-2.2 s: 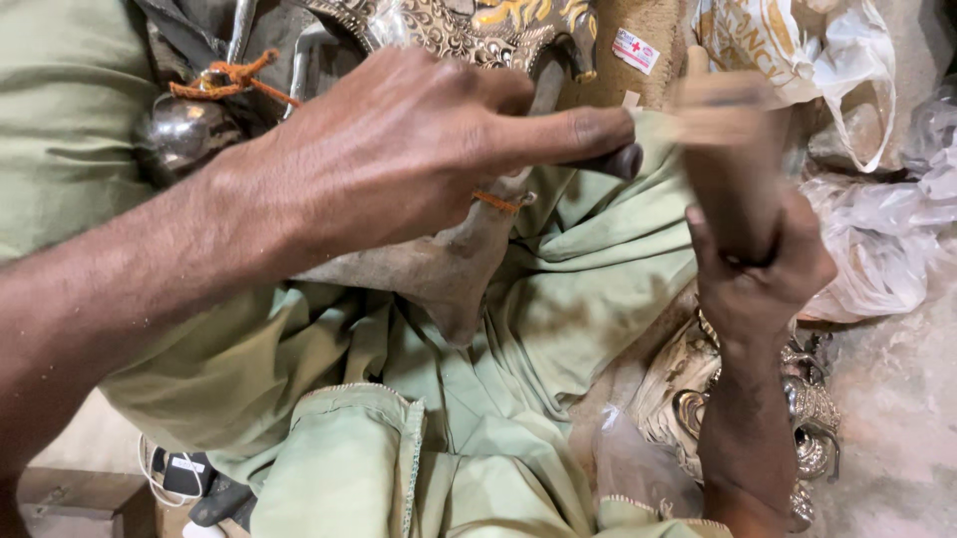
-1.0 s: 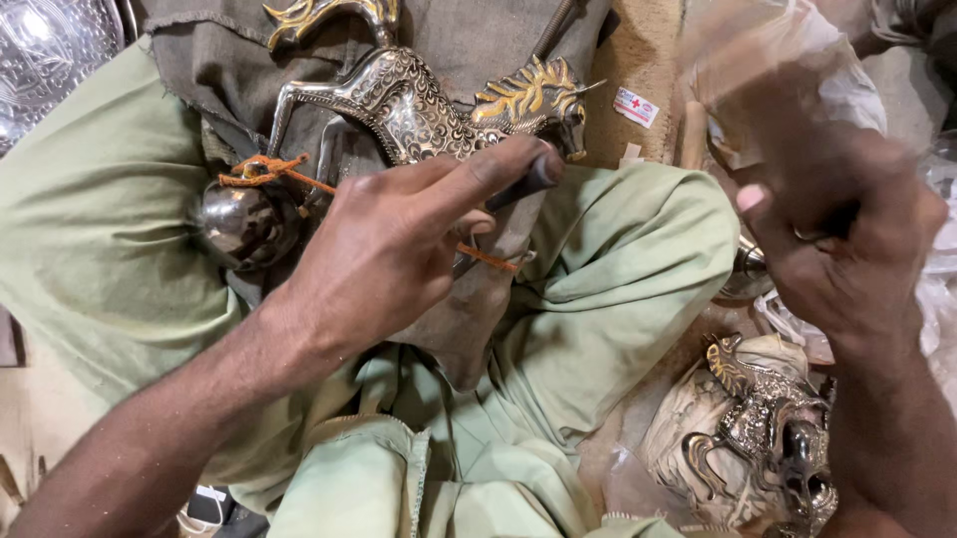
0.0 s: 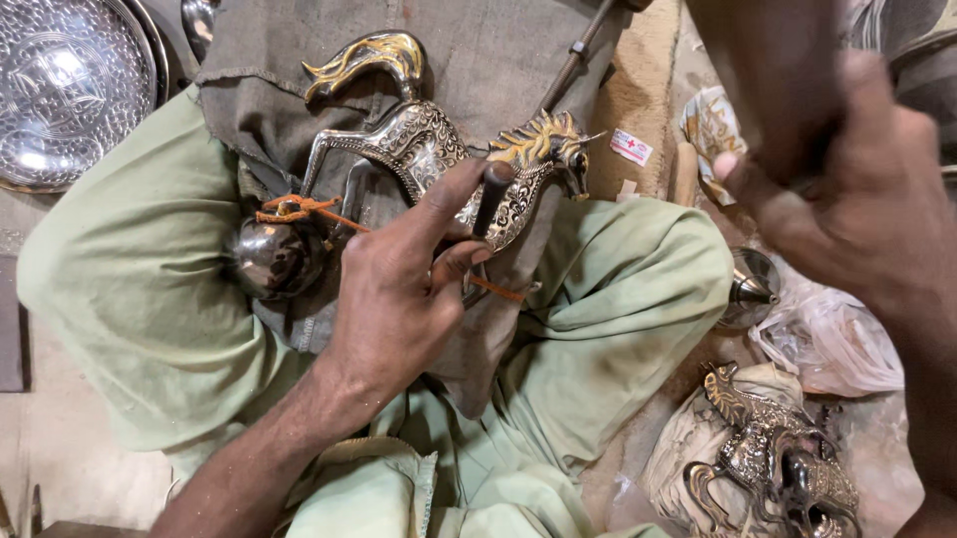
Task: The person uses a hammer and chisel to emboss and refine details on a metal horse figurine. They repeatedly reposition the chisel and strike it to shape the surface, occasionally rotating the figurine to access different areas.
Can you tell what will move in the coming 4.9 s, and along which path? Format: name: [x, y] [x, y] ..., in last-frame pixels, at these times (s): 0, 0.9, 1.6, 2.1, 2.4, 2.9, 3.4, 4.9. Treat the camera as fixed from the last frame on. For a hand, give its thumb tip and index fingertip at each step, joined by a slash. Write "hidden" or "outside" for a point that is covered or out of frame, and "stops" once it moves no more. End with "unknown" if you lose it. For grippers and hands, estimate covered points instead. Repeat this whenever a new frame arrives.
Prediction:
dark metal chisel: [489, 202] [488, 202] [494, 207] [498, 210] [502, 211] [510, 219] [513, 222] [450, 133]
wooden mallet stick: [778, 75] [759, 44] [678, 124] [713, 89] [832, 23] [837, 24] [844, 30] [678, 290]
left hand: [453, 253]/[480, 158] [471, 253]/[478, 160] [473, 262]/[476, 164] [468, 268]/[479, 169] [475, 269]/[486, 170] [465, 281]/[498, 180] [481, 281]/[497, 188] [465, 208]/[466, 102]
right hand: [730, 165]/[769, 92] [761, 146]/[810, 51] [767, 169]/[794, 76] [771, 161]/[807, 91] [760, 166]/[810, 80] [755, 182]/[792, 107] [748, 195]/[776, 118] [596, 329]/[623, 308]

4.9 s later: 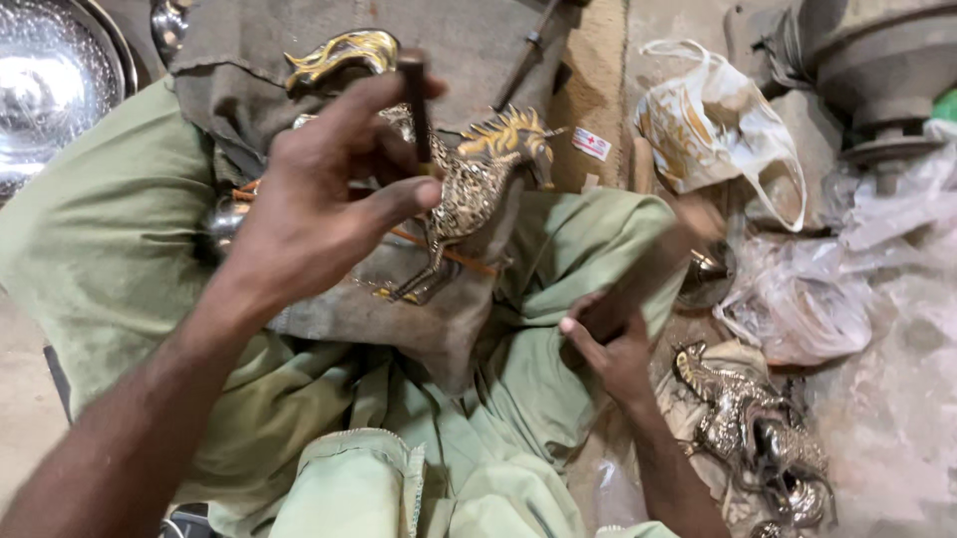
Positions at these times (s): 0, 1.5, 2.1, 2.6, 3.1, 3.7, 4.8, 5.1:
dark metal chisel: [419, 120] [545, 156] [546, 164] [549, 170] [552, 162] [554, 173] [550, 186] [550, 190]
wooden mallet stick: [646, 276] [688, 200] [677, 210] [644, 238] [733, 229] [743, 224] [637, 234] [689, 243]
left hand: [437, 191]/[433, 90] [505, 173]/[572, 124] [500, 185]/[572, 139] [497, 177]/[574, 143] [504, 165]/[570, 142] [500, 188]/[577, 149] [487, 202]/[577, 160] [488, 210]/[577, 165]
right hand: [572, 319]/[596, 298] [624, 285]/[666, 254] [618, 287]/[661, 257] [607, 293]/[652, 265] [617, 309]/[672, 274] [617, 302]/[660, 272] [601, 306]/[638, 287] [604, 307]/[635, 288]

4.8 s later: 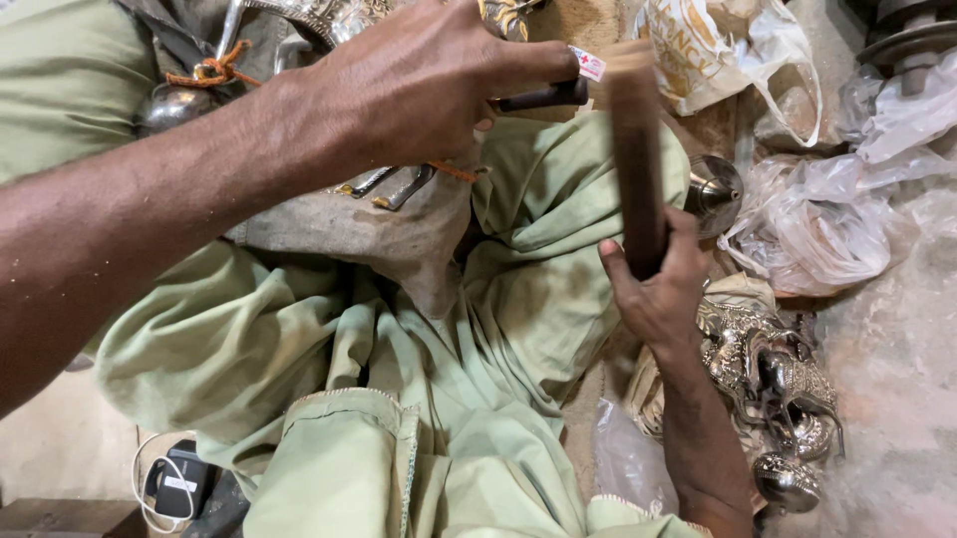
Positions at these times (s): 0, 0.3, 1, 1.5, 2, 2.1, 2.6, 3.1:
dark metal chisel: [535, 99] [535, 103] [534, 104] [529, 110] [526, 107] [528, 107] [522, 105] [513, 97]
wooden mallet stick: [637, 164] [692, 170] [650, 172] [663, 201] [669, 178] [667, 196] [693, 172] [641, 149]
right hand: [599, 244]/[638, 222] [602, 244]/[635, 224] [595, 252]/[649, 216] [601, 250]/[648, 220] [603, 253]/[649, 224] [611, 250]/[656, 226] [625, 240]/[685, 203] [647, 223]/[704, 182]

